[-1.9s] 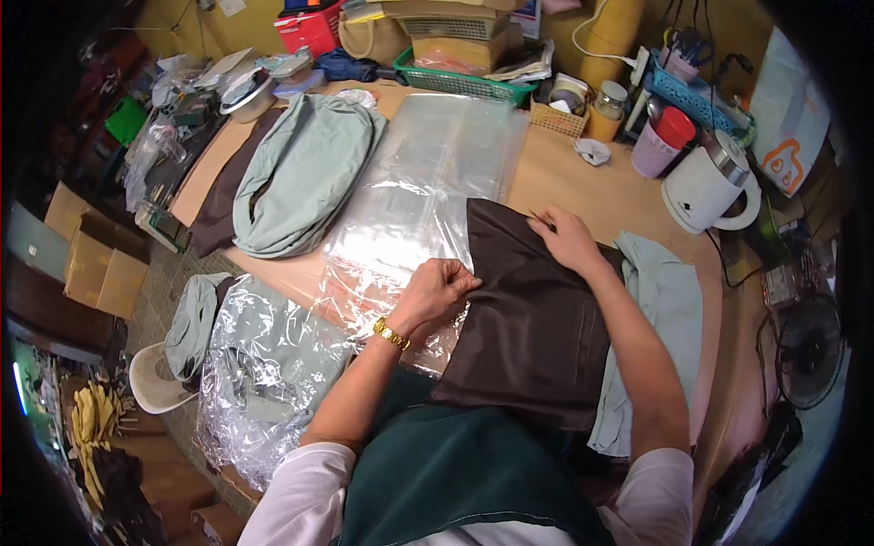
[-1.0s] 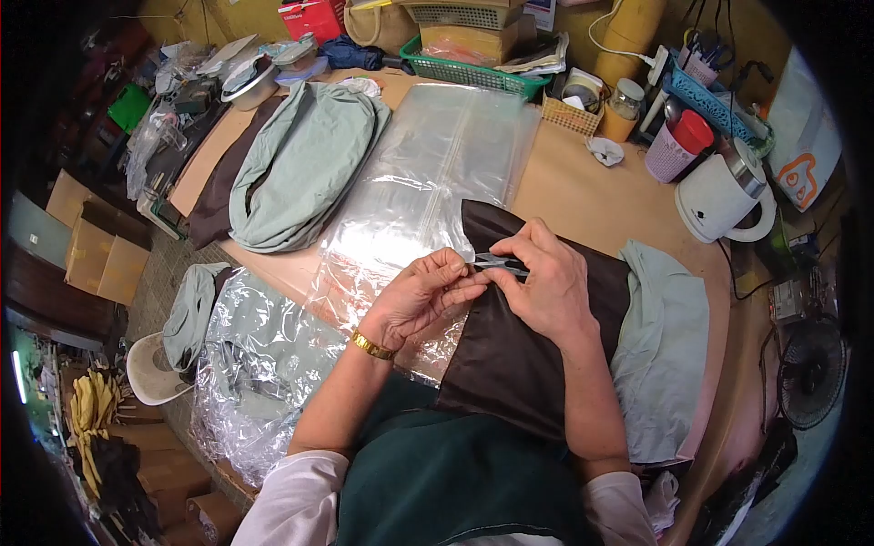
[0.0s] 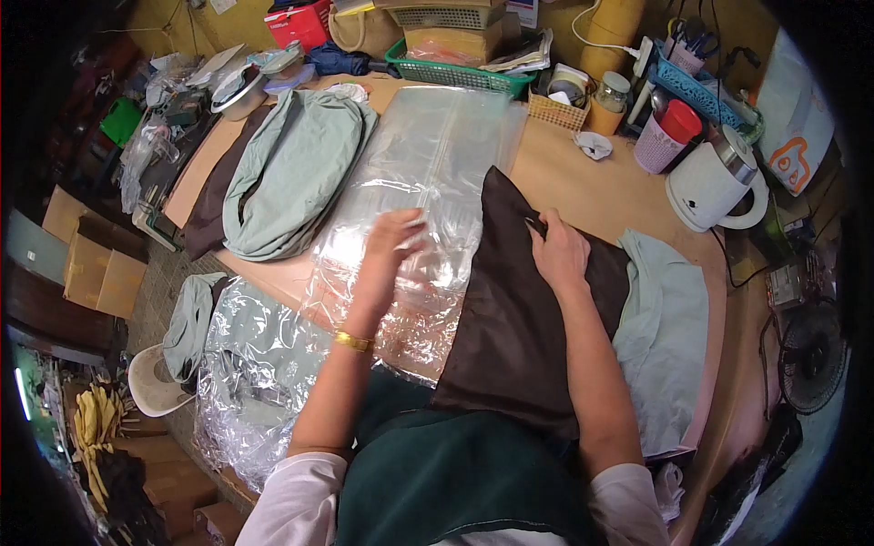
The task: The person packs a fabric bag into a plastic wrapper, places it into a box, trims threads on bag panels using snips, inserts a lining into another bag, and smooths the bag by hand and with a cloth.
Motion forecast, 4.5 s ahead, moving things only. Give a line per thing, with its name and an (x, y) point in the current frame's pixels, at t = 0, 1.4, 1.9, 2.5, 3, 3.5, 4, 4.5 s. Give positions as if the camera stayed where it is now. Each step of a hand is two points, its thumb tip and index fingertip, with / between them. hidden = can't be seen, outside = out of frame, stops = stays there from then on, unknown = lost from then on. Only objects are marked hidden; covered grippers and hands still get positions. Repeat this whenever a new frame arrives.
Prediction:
pale green fabric bag with brown lining: (574, 321) (580, 309) (575, 307) (588, 309) (599, 312) (614, 312) (604, 307) (611, 309)
black thread snips: (537, 224) (515, 256) (487, 272) (528, 241) (551, 223) (545, 222) (569, 219) (593, 217)
left hand: (402, 218)/(410, 214) (454, 270)/(449, 267) (453, 257)/(445, 256) (407, 219)/(385, 192) (442, 249)/(435, 254) (649, 314)/(656, 306) (401, 114)/(405, 123) (507, 251)/(491, 270)
right hand: (530, 229)/(545, 220) (504, 260)/(513, 241) (484, 278)/(499, 265) (508, 240)/(530, 227) (556, 228)/(567, 222) (549, 224)/(562, 221) (556, 217)/(566, 217) (589, 207)/(591, 212)

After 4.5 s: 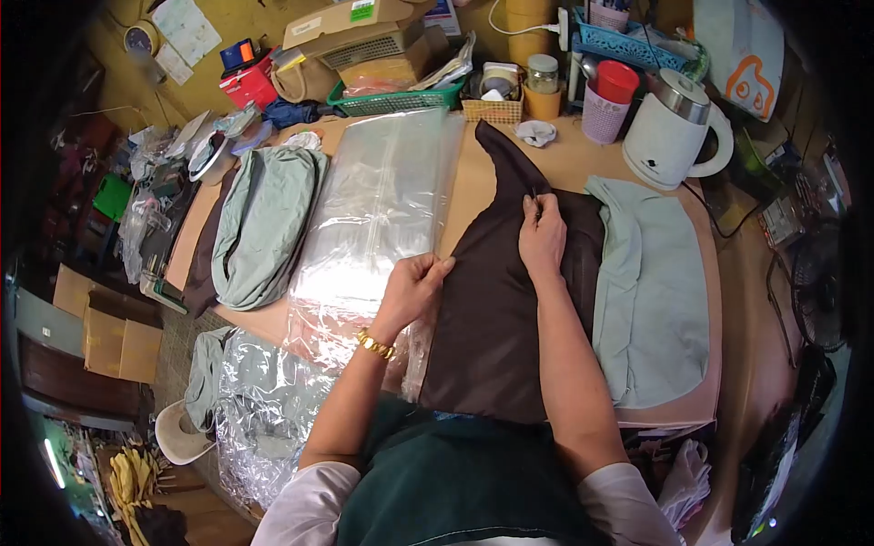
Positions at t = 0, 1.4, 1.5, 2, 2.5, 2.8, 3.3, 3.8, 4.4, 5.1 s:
pale green fabric bag with brown lining: (574, 293) (535, 285) (536, 286) (540, 289) (542, 289) (542, 287) (566, 286) (565, 284) (569, 286) (561, 282)
black thread snips: (537, 205) (444, 261) (440, 265) (444, 266) (445, 268) (446, 265) (523, 216) (544, 206) (494, 239) (469, 272)
left hand: (449, 259)/(441, 280) (414, 269)/(422, 277) (413, 269)/(421, 277) (417, 269)/(426, 279) (415, 269)/(424, 277) (416, 269)/(424, 277) (433, 253)/(394, 215) (411, 284)/(406, 296) (437, 288)/(438, 293) (425, 281)/(429, 288)
right hand: (528, 196)/(535, 201) (446, 267)/(448, 249) (444, 270)/(447, 251) (449, 275)/(454, 252) (452, 273)/(460, 252) (449, 267)/(461, 247) (512, 218)/(527, 213) (531, 203)/(541, 197) (484, 247)/(494, 238) (470, 276)/(476, 260)

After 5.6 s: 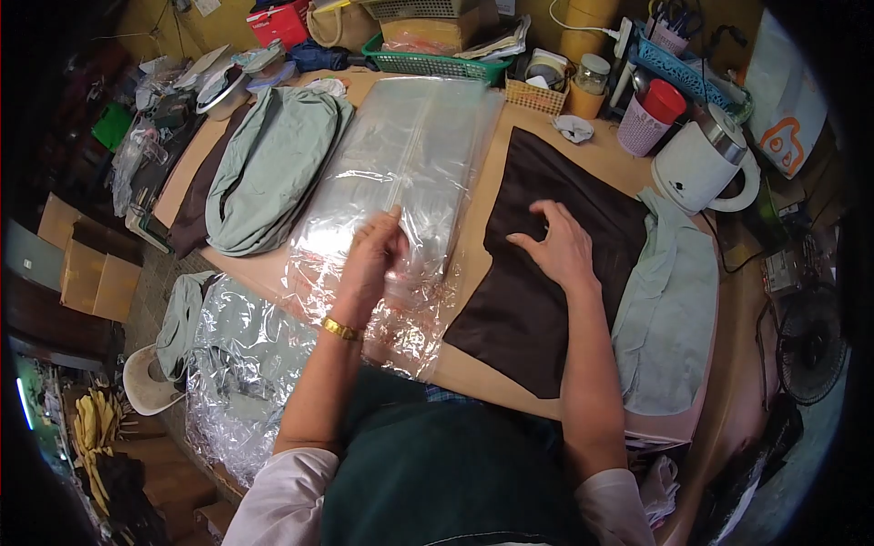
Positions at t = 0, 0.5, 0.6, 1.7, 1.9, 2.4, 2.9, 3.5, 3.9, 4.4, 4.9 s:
pale green fabric bag with brown lining: (594, 280) (583, 282) (582, 283) (581, 288) (583, 287) (586, 286) (569, 286) (570, 265) (581, 277) (550, 300) (554, 295)
black thread snips: (542, 222) (556, 218) (555, 217) (506, 266) (514, 262) (514, 244) (462, 327) (557, 327) (527, 338) (609, 339) (600, 301)
left hand: (402, 226)/(404, 227) (480, 292)/(455, 299) (449, 295)/(434, 306) (390, 293)/(388, 268) (460, 330)/(453, 309) (429, 320)/(434, 328) (419, 320)/(425, 329) (272, 265)/(252, 242) (424, 308)/(406, 303) (336, 266)/(330, 265) (574, 302)/(571, 283)
right hand: (520, 227)/(537, 212) (546, 215)/(558, 212) (545, 214)/(557, 212) (493, 264)/(502, 263) (499, 257)/(509, 257) (502, 245)/(512, 239) (460, 333)/(469, 318) (528, 331)/(548, 291) (524, 346)/(539, 304) (585, 341)/(592, 321) (595, 300)/(604, 282)

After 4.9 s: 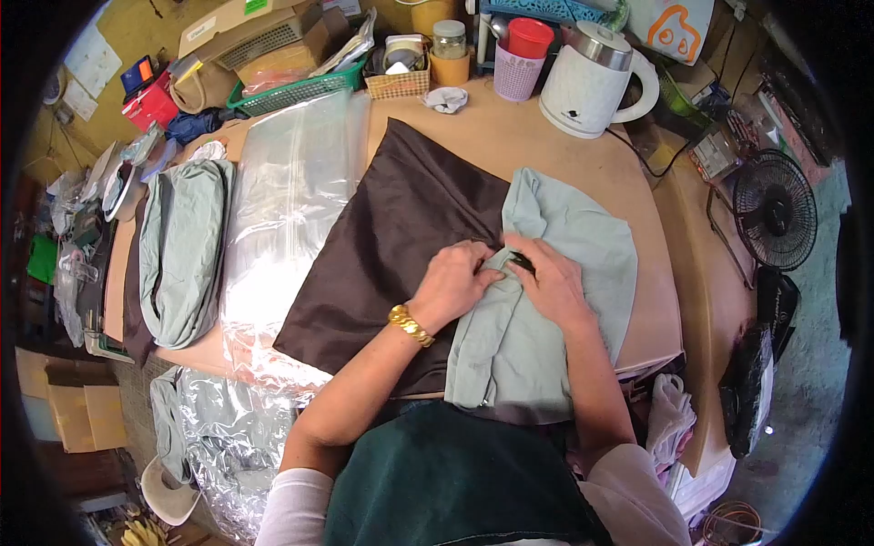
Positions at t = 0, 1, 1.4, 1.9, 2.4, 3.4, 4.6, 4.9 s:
pale green fabric bag with brown lining: (471, 273) (452, 285) (431, 287) (414, 299) (434, 298) (198, 239) (369, 279) (372, 272)
black thread snips: (520, 261) (537, 269) (468, 143) (455, 129) (448, 136) (555, 24) (406, 160) (406, 160)
left hand: (495, 272)/(486, 254) (243, 307)/(234, 303) (296, 349)/(278, 342) (297, 380)/(284, 383) (320, 385)/(306, 386) (166, 432)/(157, 416) (464, 397)/(462, 364) (412, 314)/(413, 299)
right hand: (515, 261)/(517, 241) (542, 275)/(532, 265) (463, 148)/(462, 127) (442, 133)/(445, 131) (452, 144)/(461, 146) (627, 65)/(590, 61) (462, 380)/(468, 353) (472, 361)/(492, 351)

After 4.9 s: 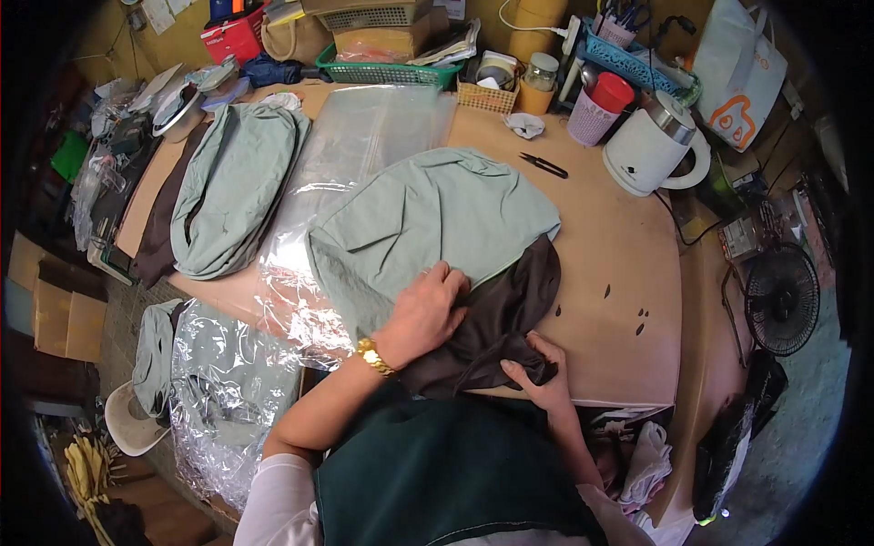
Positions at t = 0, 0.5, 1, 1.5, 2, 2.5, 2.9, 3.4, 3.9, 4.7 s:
pale green fabric bag with brown lining: (440, 257) (437, 261) (482, 251) (489, 177) (480, 248) (425, 344) (424, 377) (454, 257) (449, 266) (455, 261)
left hand: (468, 304)/(471, 291) (437, 296)/(441, 281) (507, 307)/(539, 258) (466, 302)/(468, 259) (353, 238)/(354, 226) (294, 295)/(299, 290) (322, 360)/(300, 329) (330, 285)/(303, 217) (406, 365)/(389, 308) (451, 311)/(447, 287)
right hand: (507, 360)/(525, 356) (507, 367)/(526, 362) (455, 318)/(452, 269) (465, 221)/(489, 207) (501, 275)/(502, 259) (557, 372)/(570, 354) (605, 338)/(593, 308) (593, 243)/(598, 220) (517, 347)/(530, 314) (445, 363)/(455, 324)

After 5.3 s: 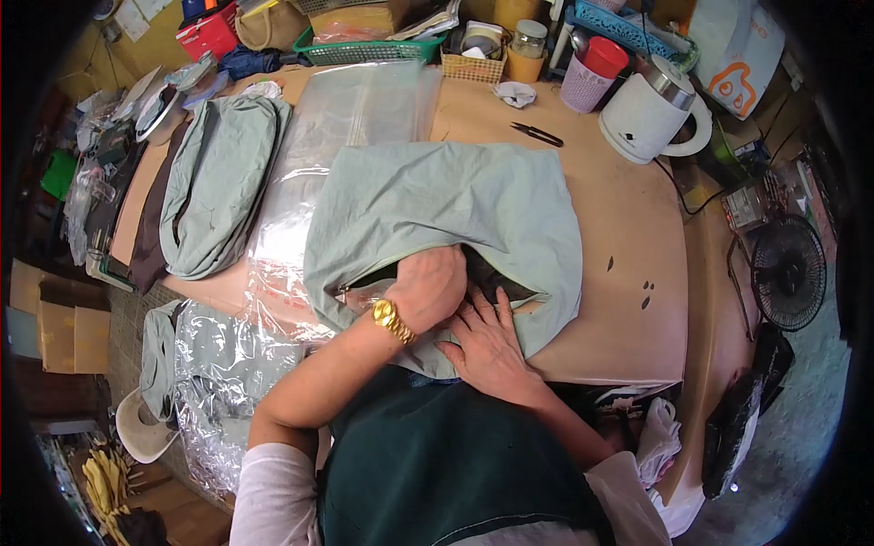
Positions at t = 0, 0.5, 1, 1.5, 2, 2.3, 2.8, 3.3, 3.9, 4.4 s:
pale green fabric bag with brown lining: (444, 235) (453, 231) (451, 251) (486, 244) (488, 240) (497, 241) (491, 253) (446, 252) (488, 244) (484, 242)
left hand: (452, 277)/(451, 259) (473, 239)/(473, 229) (361, 310)/(353, 296) (442, 324)/(425, 322) (435, 345)/(412, 328) (441, 339)/(435, 324) (408, 339)/(398, 336) (538, 272)/(509, 257) (558, 238)/(539, 222) (476, 326)/(450, 308)
right hand: (443, 347)/(445, 310) (444, 344)/(442, 302) (527, 290)/(533, 270) (427, 338)/(434, 330) (445, 327)/(455, 325) (449, 335)/(458, 335) (560, 281)/(570, 287) (504, 301)/(512, 300) (495, 309)/(503, 310) (492, 314)/(512, 293)

